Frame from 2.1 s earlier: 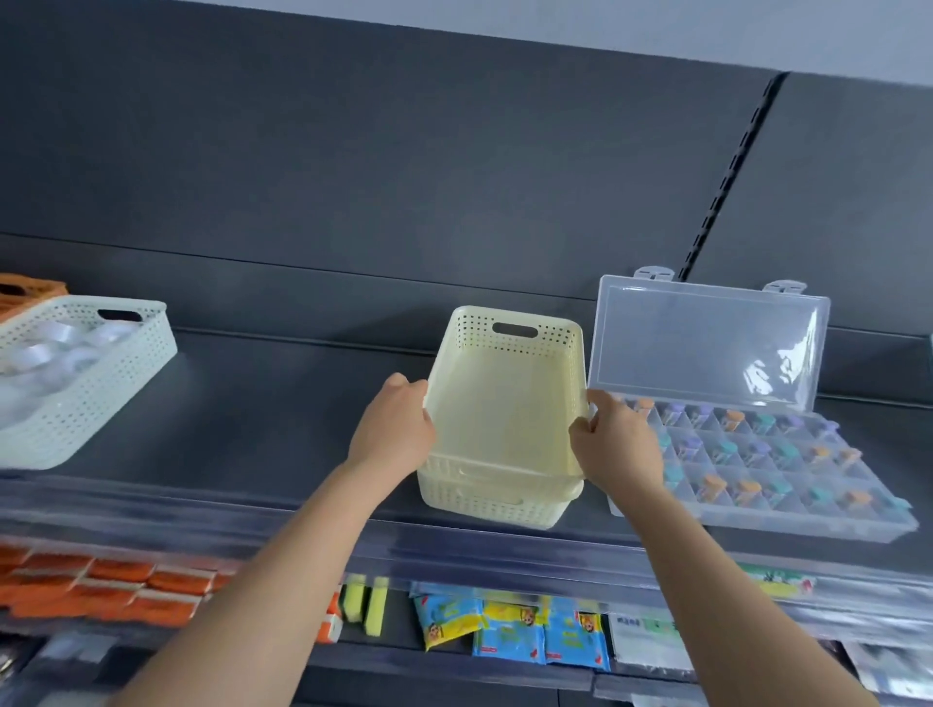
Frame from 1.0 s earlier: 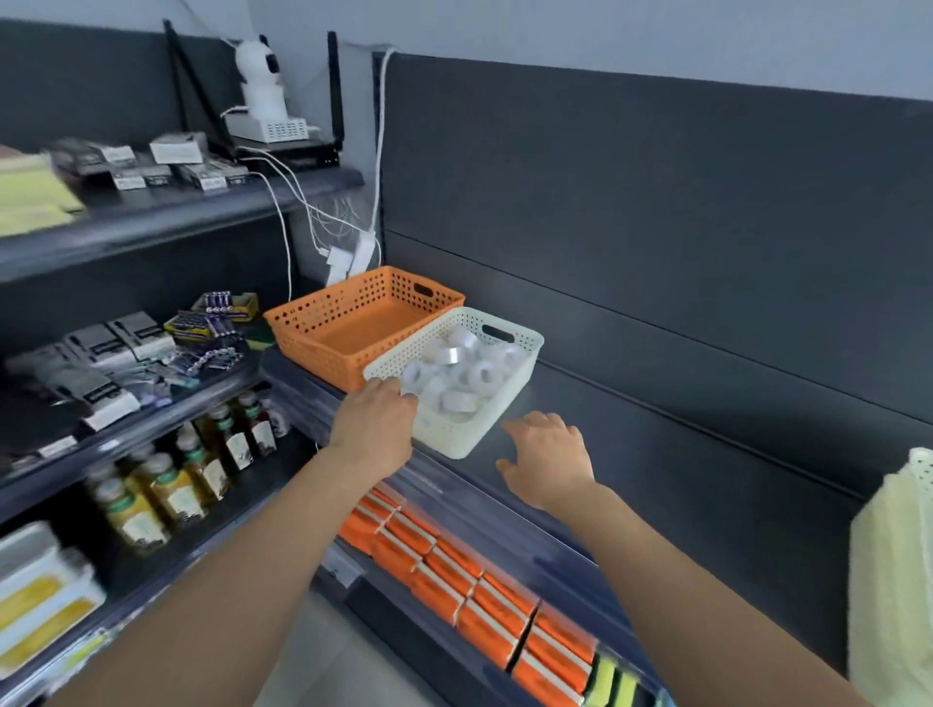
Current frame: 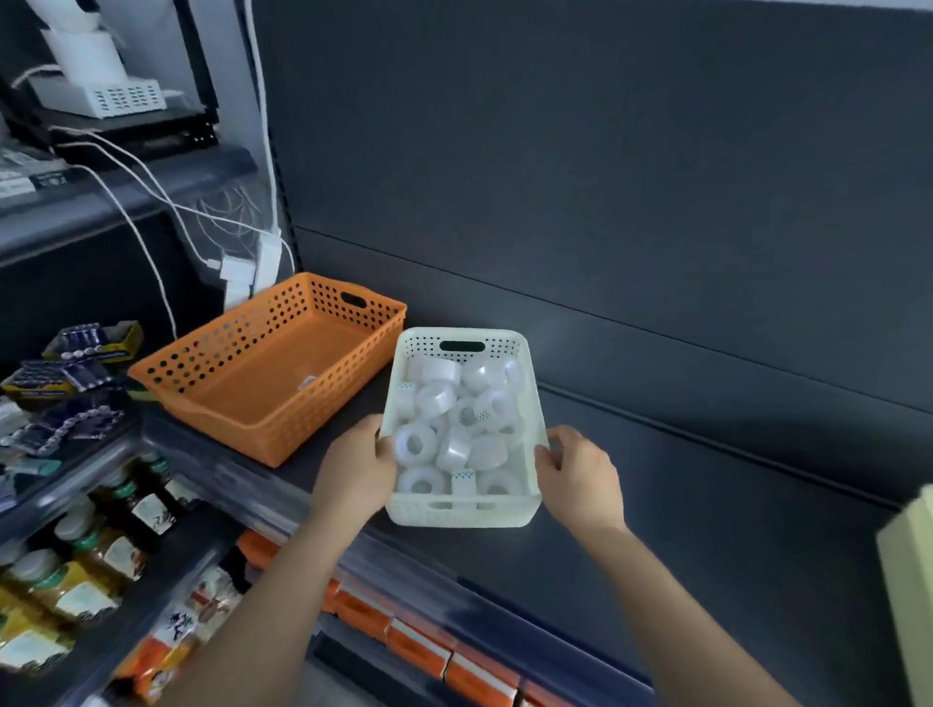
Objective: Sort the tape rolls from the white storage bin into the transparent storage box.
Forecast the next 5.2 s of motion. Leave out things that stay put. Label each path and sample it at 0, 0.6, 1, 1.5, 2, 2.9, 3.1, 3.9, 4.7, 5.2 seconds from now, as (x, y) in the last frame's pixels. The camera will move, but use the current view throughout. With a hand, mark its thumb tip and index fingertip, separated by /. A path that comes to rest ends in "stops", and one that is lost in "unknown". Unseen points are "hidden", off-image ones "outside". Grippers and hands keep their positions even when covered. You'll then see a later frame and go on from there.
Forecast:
white perforated storage bin: (464, 427) (615, 487) outside hidden hidden hidden hidden hidden hidden hidden
left hand: (384, 434)/(403, 432) (507, 471)/(536, 452) outside unknown
right hand: (547, 448)/(545, 457) (757, 601)/(729, 598) outside unknown

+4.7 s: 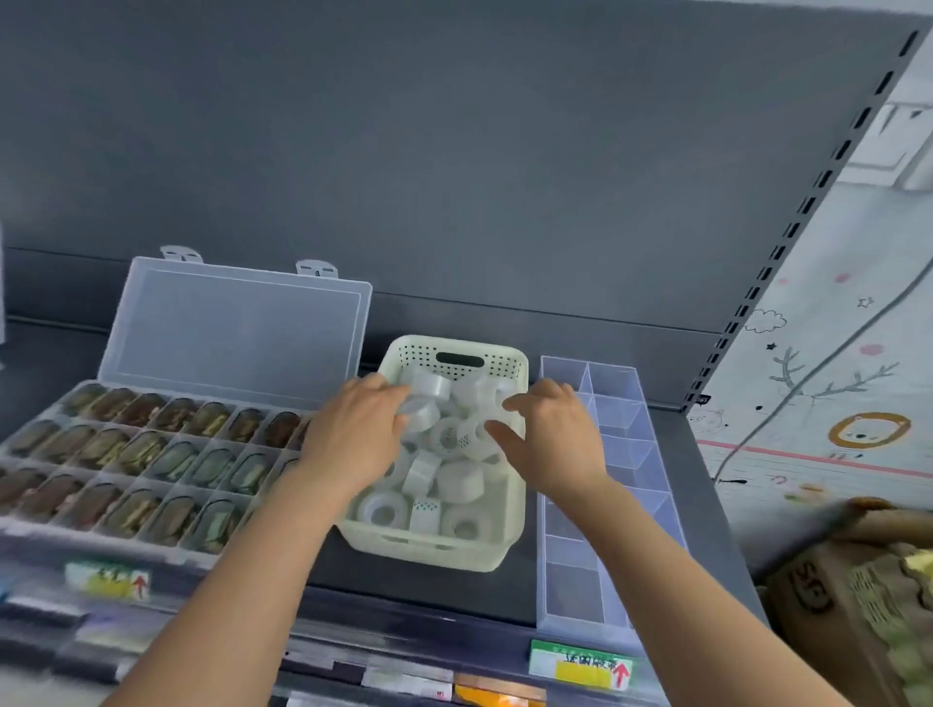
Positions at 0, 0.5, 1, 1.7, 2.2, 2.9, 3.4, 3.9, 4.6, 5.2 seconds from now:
clear tape roll: (427, 385) (441, 383) (557, 349) (572, 391) (571, 389) (569, 387) (569, 387) hidden hidden hidden
clear tape roll: (475, 389) (480, 380) (603, 351) (607, 397) (607, 399) (607, 401) (607, 401) hidden hidden hidden
clear tape roll: hidden hidden hidden hidden hidden (456, 375) (574, 362) (570, 380) stops
clear tape roll: hidden hidden hidden hidden hidden (477, 363) (610, 372) (606, 383) stops
clear tape roll: (382, 459) (382, 459) (382, 459) (382, 459) (382, 459) (382, 459) (382, 459) (382, 459) (382, 459) (464, 395)
clear tape roll: (485, 434) (485, 434) (485, 434) (485, 434) (485, 434) (485, 434) (485, 434) (485, 434) (485, 434) (494, 379)
left hand: (401, 403)/(407, 382) (428, 378)/(431, 384) (534, 346)/(535, 357) (539, 375)/(544, 375) (482, 343)/(491, 357) (447, 378)/(441, 388) (553, 358)/(548, 366) (547, 376)/(551, 390) (438, 442)/(432, 438) (472, 419)/(458, 393)
right hand: (488, 416)/(506, 399) (490, 379)/(498, 384) (610, 359)/(610, 356) (609, 386)/(631, 400) (544, 368)/(542, 375) (486, 361)/(483, 363) (621, 373)/(615, 374) (634, 392)/(620, 405) (475, 443)/(472, 422) (506, 394)/(507, 388)

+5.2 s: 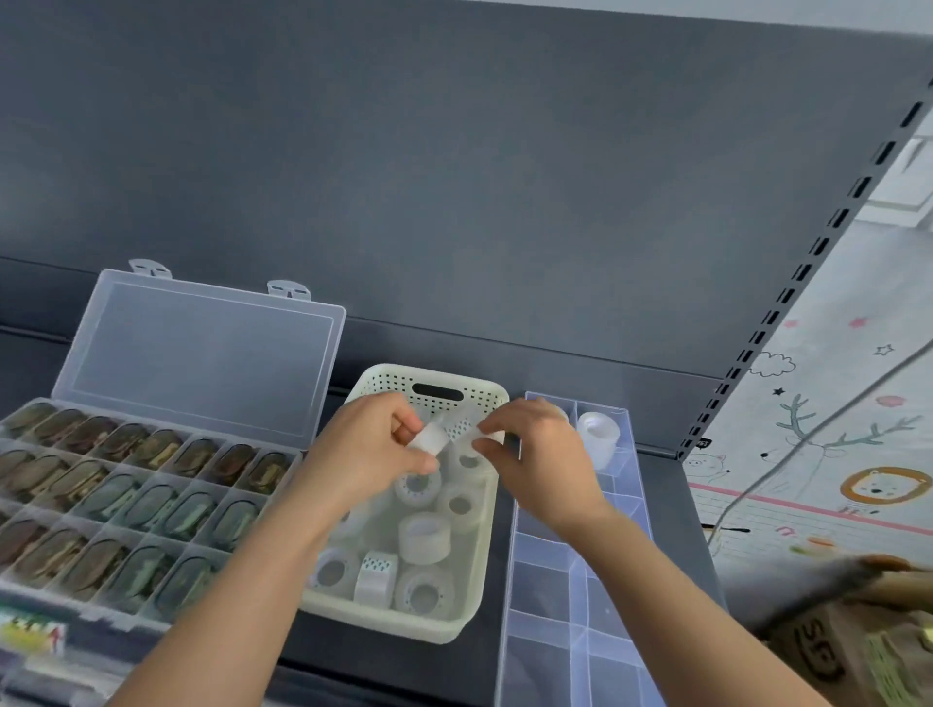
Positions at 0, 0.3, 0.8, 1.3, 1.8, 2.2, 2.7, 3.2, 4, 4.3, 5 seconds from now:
clear tape roll: (429, 439) (537, 425) (553, 473) (545, 482) (545, 482) (545, 482) (545, 482) (545, 482) hidden hidden hidden
clear tape roll: (464, 421) (575, 419) (599, 477) (606, 498) (606, 498) (606, 498) (606, 498) (606, 498) hidden hidden hidden
clear tape roll: hidden hidden hidden hidden hidden (386, 467) (545, 439) (555, 462) (545, 465) stops
clear tape roll: (424, 536) (424, 536) (424, 536) (424, 536) (424, 536) (423, 486) (595, 440) (603, 471) (611, 483) stops
clear tape roll: (376, 579) (376, 579) (376, 579) (376, 579) (376, 579) (376, 579) (376, 579) (376, 579) (376, 579) (377, 585) (438, 466)
clear tape roll: (424, 595) (424, 595) (424, 595) (424, 595) (424, 595) (424, 595) (424, 595) (424, 595) (424, 595) (439, 558) (476, 469)
left hand: (436, 466)/(422, 437) (533, 438)/(529, 424) (531, 460)/(539, 468) (516, 440)/(516, 455) (349, 507)/(355, 490) (380, 466)/(386, 438) (527, 435)/(540, 436) (547, 460)/(558, 461) (393, 523)/(391, 531) (406, 567)/(388, 548) (434, 463)/(439, 421)
right hand: (477, 439)/(479, 431) (592, 433)/(588, 424) (599, 470)/(600, 465) (564, 448)/(559, 454) (413, 536)/(417, 514) (430, 491)/(430, 480) (615, 458)/(611, 462) (611, 474)/(605, 485) (441, 556)/(438, 538) (426, 590)/(445, 591) (485, 478)/(479, 463)

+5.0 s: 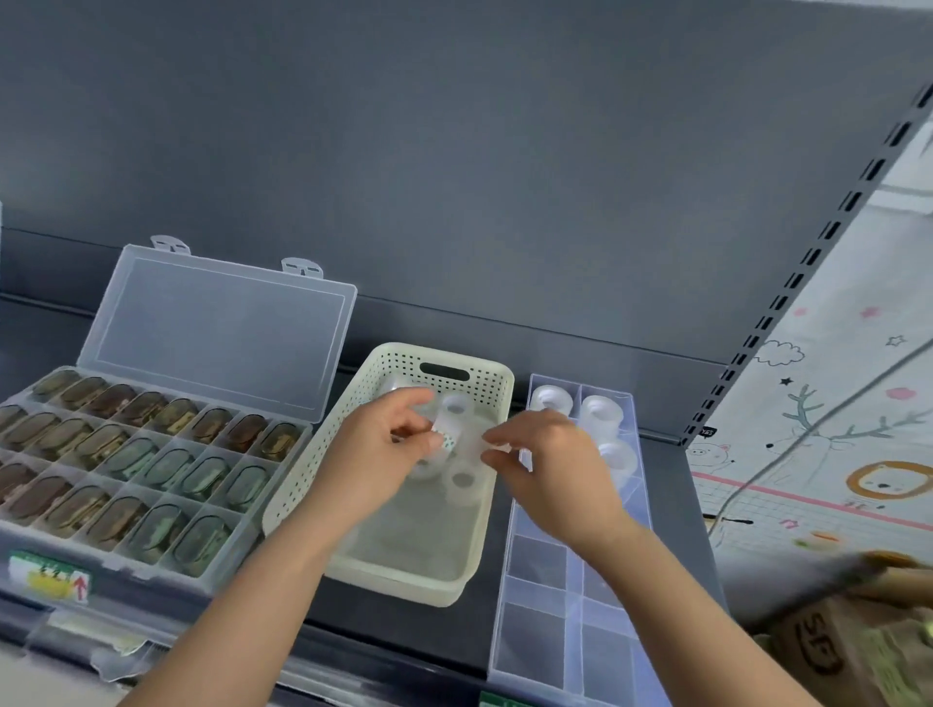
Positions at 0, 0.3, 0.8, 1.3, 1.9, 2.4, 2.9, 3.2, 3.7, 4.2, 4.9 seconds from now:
clear tape roll: (442, 437) (536, 452) (557, 505) (540, 516) (540, 516) (540, 516) (540, 516) (540, 516) (540, 516) (540, 516) hidden
clear tape roll: (478, 442) (568, 453) (605, 508) (602, 526) (602, 526) (602, 526) (602, 526) (602, 526) (602, 526) (602, 526) hidden
clear tape roll: (376, 459) (376, 459) (376, 459) (376, 459) (387, 463) (397, 466) (435, 435) (523, 452) (557, 491) (554, 493) (548, 491)
clear tape roll: (420, 453) (420, 453) (420, 453) (420, 453) (420, 453) (422, 440) (456, 404) (556, 436) (604, 496) (602, 501) (607, 508)
left hand: (438, 435)/(444, 395) (517, 449)/(535, 446) (538, 492)/(531, 505) (521, 463)/(521, 476) (355, 459)/(358, 466) (393, 459)/(370, 479) (420, 432)/(409, 444) (510, 444)/(516, 454) (544, 484)/(538, 492) (513, 485)/(530, 504) (348, 534)/(327, 538)
right hand: (486, 451)/(481, 437) (582, 463)/(577, 448) (597, 505)/(597, 495) (576, 468)/(573, 479) (418, 477)/(418, 452) (431, 458)/(434, 446) (467, 412)/(469, 413) (566, 435)/(563, 430) (605, 491)/(599, 479) (593, 498)/(608, 518) (424, 511)/(432, 495)

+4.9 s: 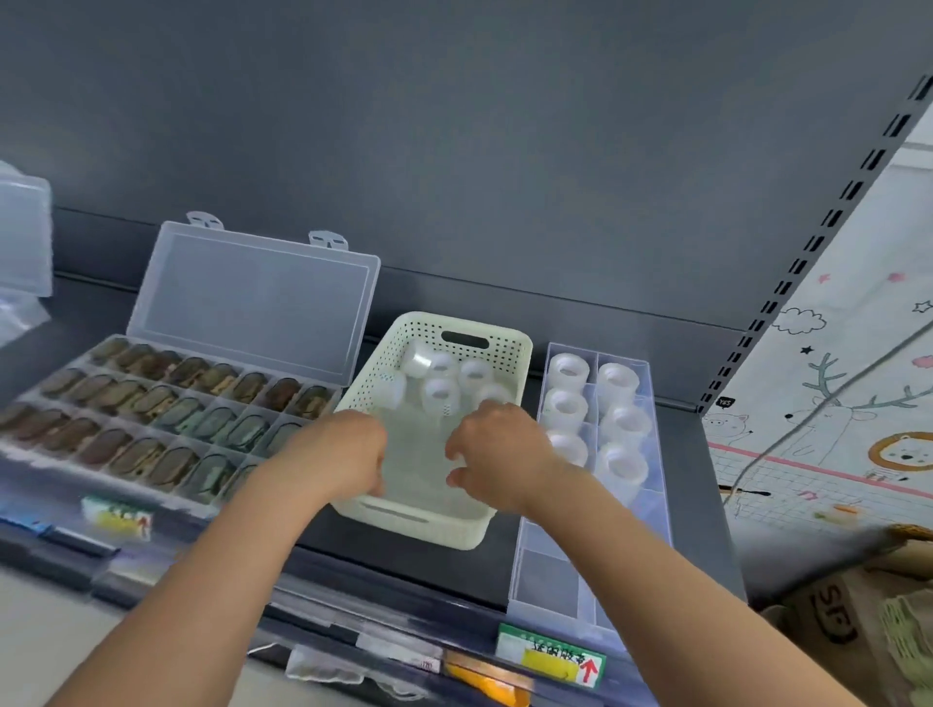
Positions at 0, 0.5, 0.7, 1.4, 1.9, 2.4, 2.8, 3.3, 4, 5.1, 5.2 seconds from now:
clear tape roll: (376, 464) (381, 459) (420, 436) (577, 507) (557, 525) (550, 522) stops
clear tape roll: hidden (442, 435) (449, 420) (638, 524) (622, 550) stops
clear tape roll: (440, 394) (440, 394) (440, 394) (440, 394) (440, 394) (444, 395) (447, 396) (445, 408) (566, 470) (556, 505) (556, 505)
clear tape roll: (493, 398) (493, 398) (493, 398) (493, 398) (493, 398) (493, 398) (483, 399) (471, 401) (609, 471) (624, 528) (624, 528)
left hand: (379, 484)/(360, 485) (374, 443)/(364, 459) (423, 414)/(426, 423) (569, 481)/(560, 499) (540, 496)/(531, 520) (467, 411)/(464, 431) (406, 396)/(444, 390) (430, 398)/(434, 405) (560, 454)/(556, 464) (491, 419)/(487, 419) (438, 410)/(437, 411)
right hand: (448, 464)/(455, 450) (453, 432)/(460, 431) (469, 417)/(464, 406) (637, 513)/(627, 499) (613, 521)/(613, 521) (518, 423)/(514, 421) (482, 407)/(487, 396) (483, 399)/(481, 396) (613, 482)/(613, 472) (548, 431)/(542, 436) (518, 416)/(511, 413)

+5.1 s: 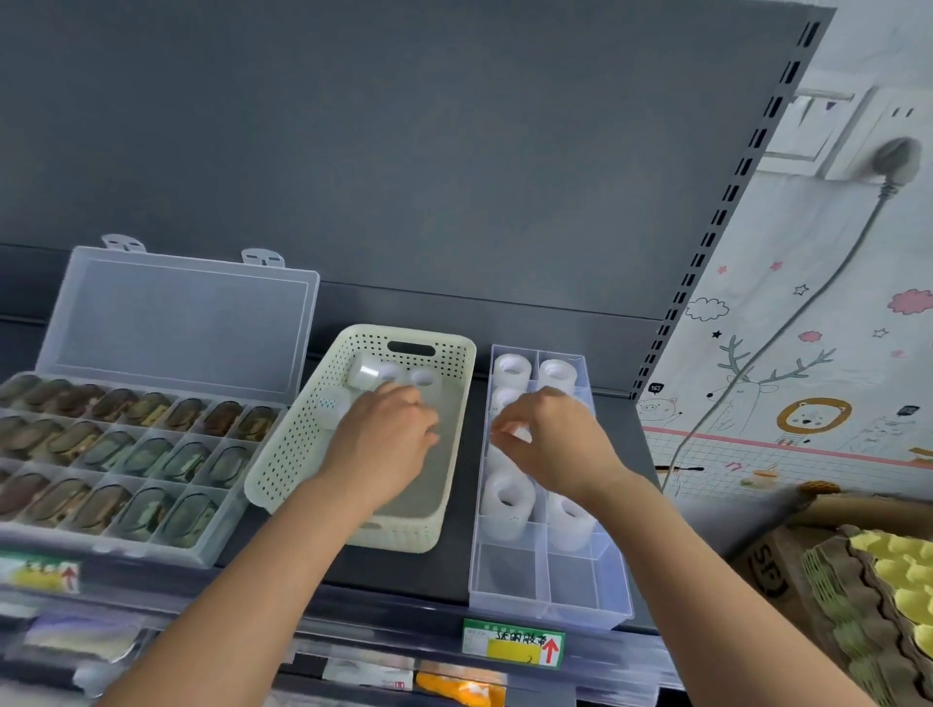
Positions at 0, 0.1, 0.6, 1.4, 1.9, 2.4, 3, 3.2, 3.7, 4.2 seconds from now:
clear tape roll: (332, 407) (338, 406) (366, 401) (409, 394) (512, 505) (517, 562) (505, 574) stops
clear tape roll: (423, 380) (423, 380) (412, 380) (443, 372) (546, 469) (584, 569) (571, 582) stops
left hand: (440, 421)/(436, 422) (388, 418)/(387, 419) (323, 416)/(333, 405) (399, 389)/(404, 384) (503, 497)/(500, 497) (523, 552)/(523, 548) (493, 556)/(489, 580) (489, 522)/(484, 541) (360, 412)/(357, 412) (343, 384)/(356, 365)
right hand: (495, 426)/(490, 432) (465, 416)/(459, 414) (415, 393)/(417, 380) (447, 375)/(447, 371) (560, 486)/(560, 471) (586, 568)/(583, 566) (568, 561)/(563, 563) (544, 533)/(536, 541) (421, 423)/(422, 407) (388, 400)/(380, 371)

